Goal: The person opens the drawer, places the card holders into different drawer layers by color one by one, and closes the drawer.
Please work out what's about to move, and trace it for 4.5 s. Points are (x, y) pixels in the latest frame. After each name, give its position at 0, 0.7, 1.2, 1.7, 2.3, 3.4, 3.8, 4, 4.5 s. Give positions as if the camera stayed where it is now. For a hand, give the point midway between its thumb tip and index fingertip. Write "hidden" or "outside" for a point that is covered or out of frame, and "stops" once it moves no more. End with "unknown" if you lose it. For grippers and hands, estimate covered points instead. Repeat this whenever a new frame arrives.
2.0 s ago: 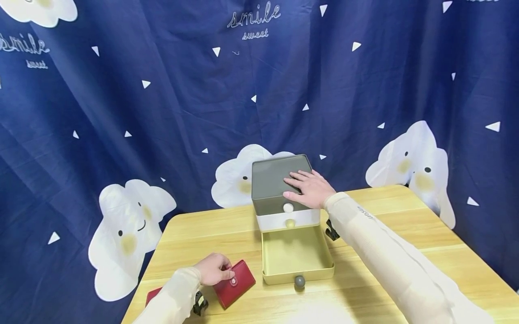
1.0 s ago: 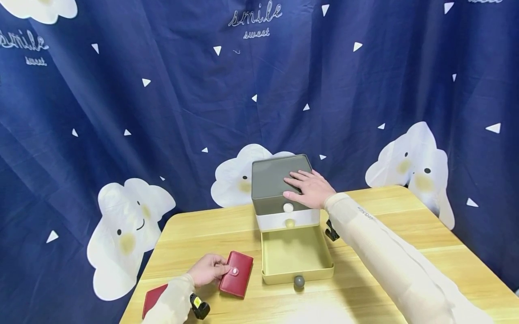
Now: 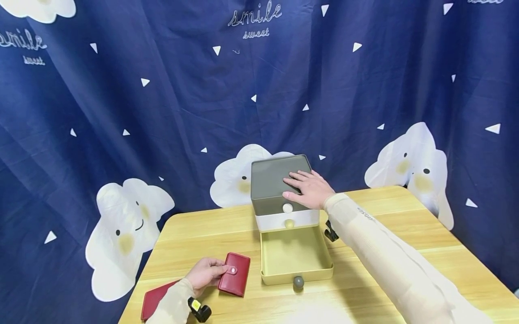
red card holder: (234, 274) (235, 263) (240, 256) (250, 252) (276, 246) (291, 248) (292, 248) stops
left hand: (228, 270) (228, 260) (231, 254) (241, 249) (268, 242) (283, 244) (285, 245) stops

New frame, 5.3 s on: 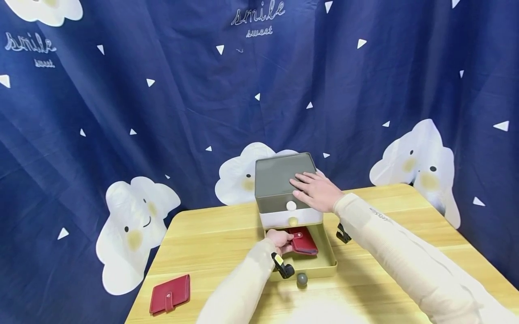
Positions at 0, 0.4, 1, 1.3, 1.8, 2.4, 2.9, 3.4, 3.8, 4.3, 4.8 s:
red card holder: (302, 241) (302, 241) (305, 238) (305, 238) (310, 238) stops
left hand: (293, 237) (295, 237) (298, 233) (298, 232) (300, 234) (302, 235) (300, 237) (299, 238) (292, 237) (279, 242) (260, 241)

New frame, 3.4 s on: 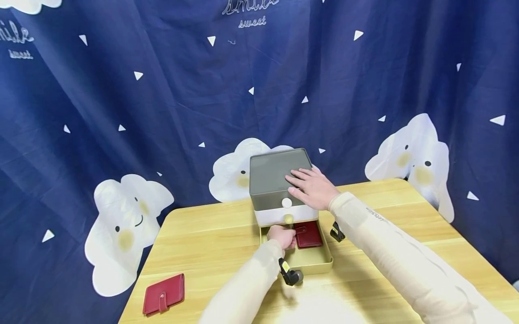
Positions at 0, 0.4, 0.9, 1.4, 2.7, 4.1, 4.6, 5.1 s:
red card holder: (164, 294) (164, 294) (164, 294) (164, 294) (164, 294) (167, 292) (177, 286) (201, 278)
left hand: (295, 236) (288, 235) (274, 240) (255, 240) (185, 259) (173, 288) (185, 284) (210, 276)

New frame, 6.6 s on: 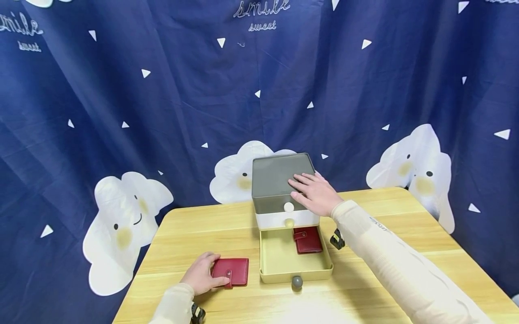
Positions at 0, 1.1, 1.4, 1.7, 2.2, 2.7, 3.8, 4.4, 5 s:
red card holder: (230, 272) (230, 272) (230, 272) (229, 272) (228, 270) (231, 273) (229, 272) (229, 268) (226, 260)
left hand: (224, 270) (221, 273) (221, 272) (219, 268) (223, 258) (232, 265) (228, 270) (227, 275) (223, 264)

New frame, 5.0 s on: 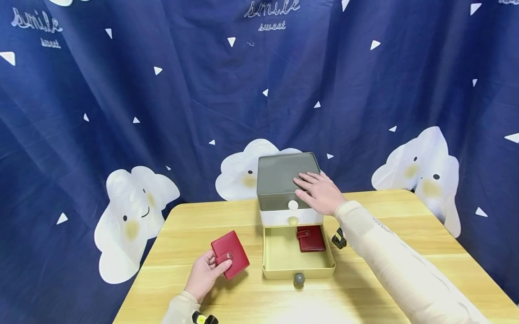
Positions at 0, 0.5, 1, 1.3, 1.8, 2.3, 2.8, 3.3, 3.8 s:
red card holder: (230, 255) (235, 248) (248, 245) (257, 243) (269, 243) (279, 245) (283, 246) (286, 247) (287, 249)
left hand: (227, 258) (230, 249) (242, 244) (250, 242) (262, 238) (272, 240) (278, 241) stops

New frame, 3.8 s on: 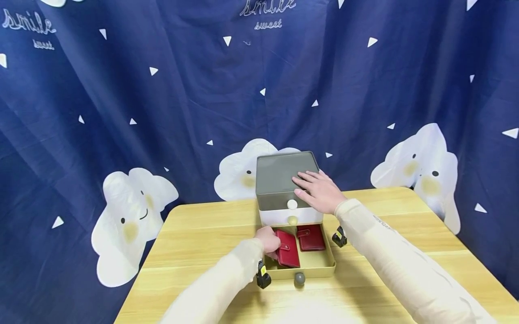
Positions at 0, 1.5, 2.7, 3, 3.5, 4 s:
left hand: (276, 245) (279, 248) (292, 292) (297, 293) (300, 289) (300, 278)

